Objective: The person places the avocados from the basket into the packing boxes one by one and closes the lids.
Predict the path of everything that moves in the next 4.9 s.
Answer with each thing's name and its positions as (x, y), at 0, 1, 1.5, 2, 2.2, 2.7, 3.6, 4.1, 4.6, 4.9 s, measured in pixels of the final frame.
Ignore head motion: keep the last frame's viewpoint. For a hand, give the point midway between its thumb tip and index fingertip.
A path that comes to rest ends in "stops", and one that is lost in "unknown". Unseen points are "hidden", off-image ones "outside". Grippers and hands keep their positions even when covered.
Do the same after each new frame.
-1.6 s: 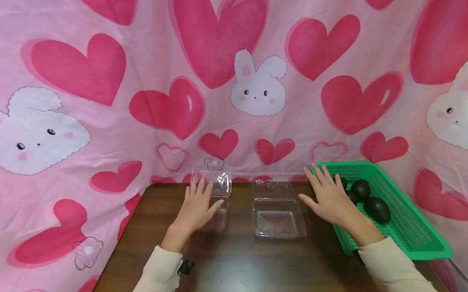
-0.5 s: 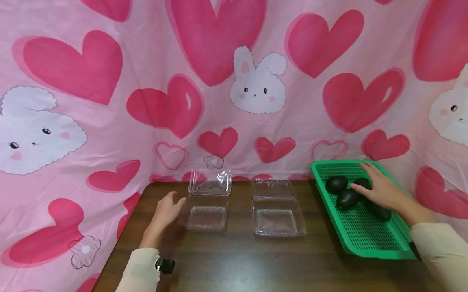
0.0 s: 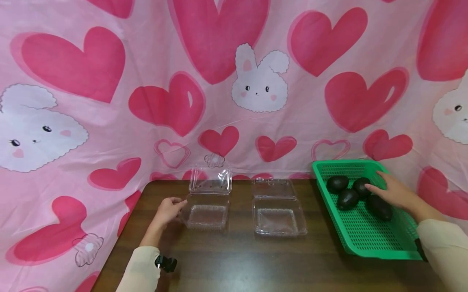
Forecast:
dark avocado: (379, 208) (379, 208) (373, 209) (369, 210) (370, 210) (362, 198) (346, 173) (313, 168) (282, 169) (268, 171)

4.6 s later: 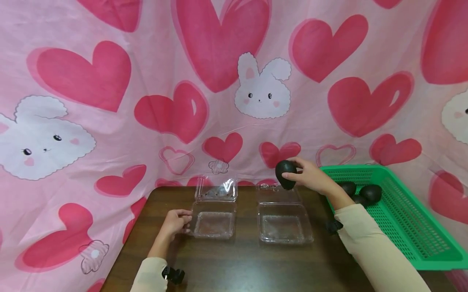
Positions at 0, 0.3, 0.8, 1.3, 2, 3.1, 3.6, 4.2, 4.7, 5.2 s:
dark avocado: (286, 174) (272, 177) (251, 186) (229, 201) (211, 215) (203, 218) stops
right hand: (284, 170) (271, 172) (250, 182) (227, 197) (208, 212) (204, 218) (208, 214) (216, 195) (240, 188) (273, 187)

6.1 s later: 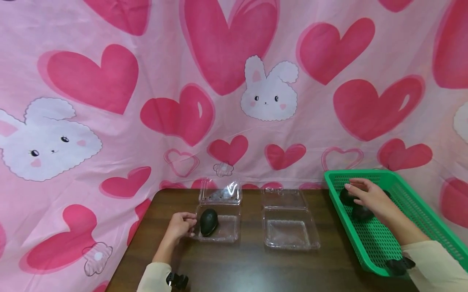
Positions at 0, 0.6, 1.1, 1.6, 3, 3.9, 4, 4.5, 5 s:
dark avocado: (361, 213) (361, 213) (361, 213) (363, 214) (364, 196) (318, 188) (311, 188) (277, 186) (246, 198)
right hand: (350, 184) (373, 195) (378, 207) (367, 210) (369, 195) (320, 184) (314, 185) (279, 184) (247, 197)

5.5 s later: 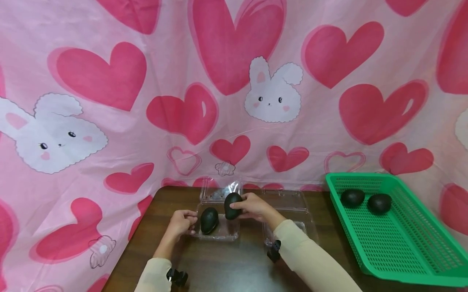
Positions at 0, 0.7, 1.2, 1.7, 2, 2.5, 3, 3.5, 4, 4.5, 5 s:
dark avocado: (233, 206) (226, 217) stops
left hand: (195, 220) (195, 219) (196, 220) (196, 220) (196, 219) (196, 219) (195, 219) (195, 219) (196, 219) (189, 213) (186, 213)
right hand: (232, 206) (223, 218) (221, 222) (224, 218) (229, 206) (239, 192) (237, 191) (237, 178) (236, 179) (233, 203) (235, 221)

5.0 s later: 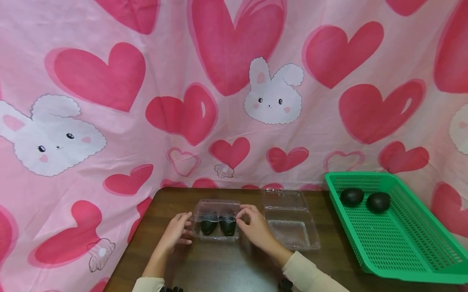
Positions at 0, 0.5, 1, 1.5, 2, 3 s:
left hand: (187, 215) (191, 228) (193, 230) (193, 230) (191, 230) (213, 201)
right hand: (236, 223) (241, 229) (238, 234) (238, 234) (237, 233) (293, 202)

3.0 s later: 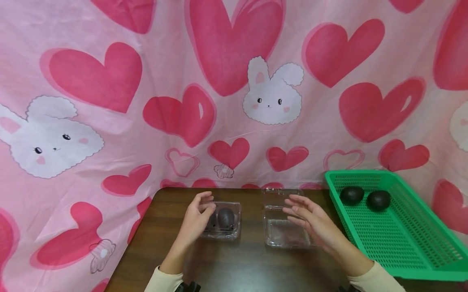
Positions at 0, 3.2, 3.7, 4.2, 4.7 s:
dark avocado: (379, 200) (372, 198) (373, 191) (373, 184) (363, 178)
left hand: (213, 201) (267, 227) stops
right hand: (293, 202) (384, 197) unknown

